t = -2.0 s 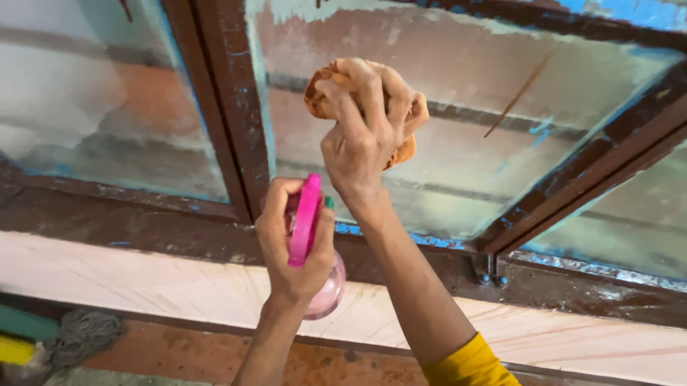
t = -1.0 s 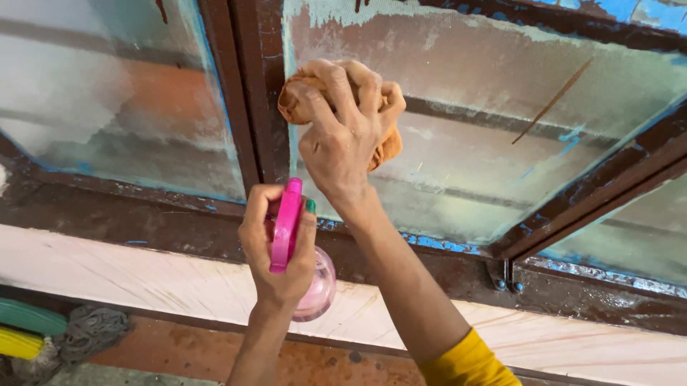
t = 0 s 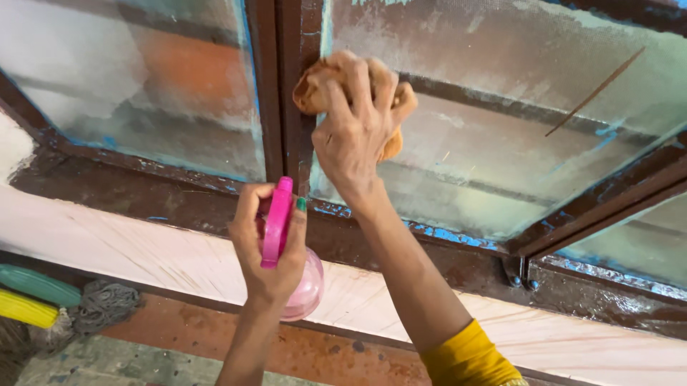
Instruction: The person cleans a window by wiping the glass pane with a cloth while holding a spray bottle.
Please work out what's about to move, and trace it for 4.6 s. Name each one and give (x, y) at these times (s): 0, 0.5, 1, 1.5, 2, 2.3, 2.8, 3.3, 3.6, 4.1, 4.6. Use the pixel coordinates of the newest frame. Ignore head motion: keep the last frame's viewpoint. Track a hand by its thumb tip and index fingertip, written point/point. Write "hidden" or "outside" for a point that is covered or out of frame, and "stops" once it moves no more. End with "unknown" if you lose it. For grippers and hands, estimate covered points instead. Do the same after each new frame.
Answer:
orange cloth: (350, 105) (344, 165) (366, 180) (375, 203) (396, 195) (406, 201) (416, 200) (402, 206) (377, 184) (410, 168) (439, 186)
pink spray bottle: (290, 253) (297, 270) (302, 284) (321, 308) (339, 315) (354, 310) (373, 313) (367, 309) (355, 298) (351, 297) (391, 301)
left hand: (300, 209)/(286, 197) (310, 221)/(298, 210) (325, 234)/(309, 232) (339, 264)/(330, 256) (356, 271)/(349, 262) (370, 271)/(363, 261) (393, 275)/(388, 265) (385, 267)/(379, 259) (370, 258)/(363, 249) (363, 259)/(358, 251) (410, 260)/(402, 254)
right hand: (333, 115)/(323, 93) (328, 171)/(313, 153) (336, 189)/(322, 172) (343, 212)/(334, 198) (371, 204)/(360, 192) (388, 208)/(376, 193) (404, 203)/(388, 189) (381, 208)/(369, 192) (349, 199)/(341, 183) (373, 183)/(368, 176) (412, 201)/(403, 192)

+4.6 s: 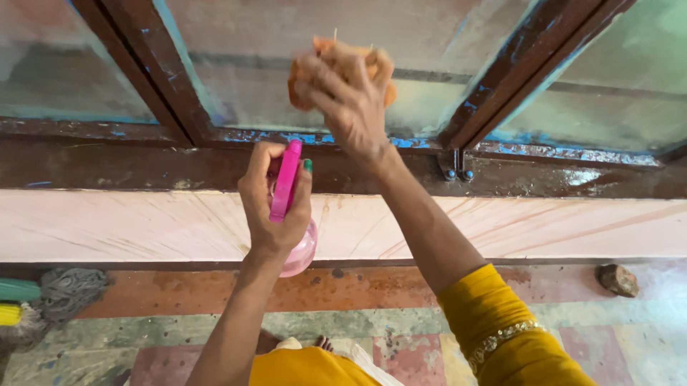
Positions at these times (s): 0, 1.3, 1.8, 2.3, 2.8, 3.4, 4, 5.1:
orange cloth: (340, 79) (389, 120) (413, 100) (409, 92) (414, 87) (386, 63) (362, 44) (297, 31)
pink spray bottle: (290, 211) (338, 214) (356, 210) (360, 174) (357, 177) (342, 176) (327, 174) (273, 171)
left hand: (305, 164)/(292, 159) (357, 171)/(349, 166) (377, 163)/(369, 157) (381, 125)/(368, 121) (378, 131)/(366, 125) (357, 130)/(347, 120) (339, 126)/(326, 115) (279, 118)/(262, 104)
right hand: (313, 103)/(302, 95) (369, 136)/(355, 125) (395, 105)/(387, 102) (391, 102)/(378, 94) (388, 105)/(383, 97) (362, 78)/(353, 62) (338, 64)/(326, 46) (268, 49)/(251, 28)

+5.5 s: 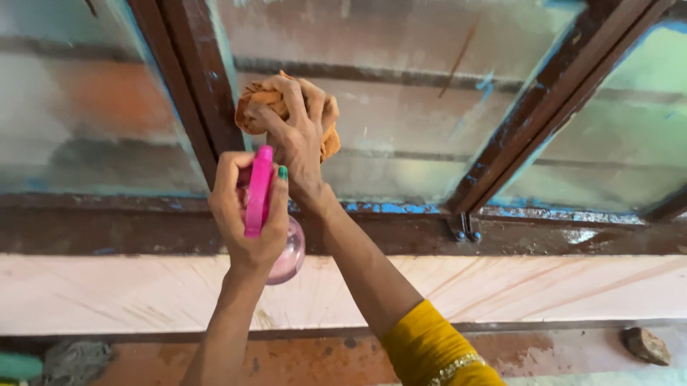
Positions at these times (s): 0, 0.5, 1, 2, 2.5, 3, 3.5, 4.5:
orange cloth: (287, 116) (270, 80) (199, 33) outside hidden hidden hidden hidden
pink spray bottle: (270, 219) (188, 190) (77, 171) outside outside hidden hidden hidden
left hand: (281, 174)/(267, 164) (207, 135)/(186, 120) (104, 110)/(77, 89) outside unknown
right hand: (256, 137)/(255, 116) (268, 95)/(244, 59) (200, 48)/(163, 10) unknown

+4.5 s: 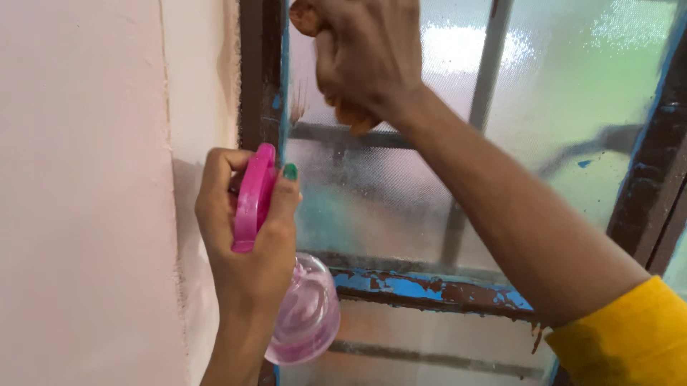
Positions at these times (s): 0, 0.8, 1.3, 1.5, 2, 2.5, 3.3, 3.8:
orange cloth: (352, 64) (345, 123) (348, 106) (378, 54) (425, 54) (464, 81) (444, 130) (462, 84)
pink spray bottle: (282, 257) (297, 262) (282, 240) (292, 229) (336, 264) (382, 280) (401, 301) (392, 282)
left hand: (290, 184)/(271, 185) (318, 175)/(294, 169) (302, 143)/(273, 141) (316, 130)/(287, 131) (365, 175)/(342, 171) (422, 178)/(395, 185) (437, 182)/(414, 197) (409, 181)/(392, 185)
right hand: (321, 59)/(307, 43) (301, 134)/(302, 120) (298, 109)/(299, 95) (327, 53)/(325, 41) (392, 47)/(385, 43) (427, 75)/(422, 57) (420, 132)/(412, 117) (429, 57)/(440, 29)

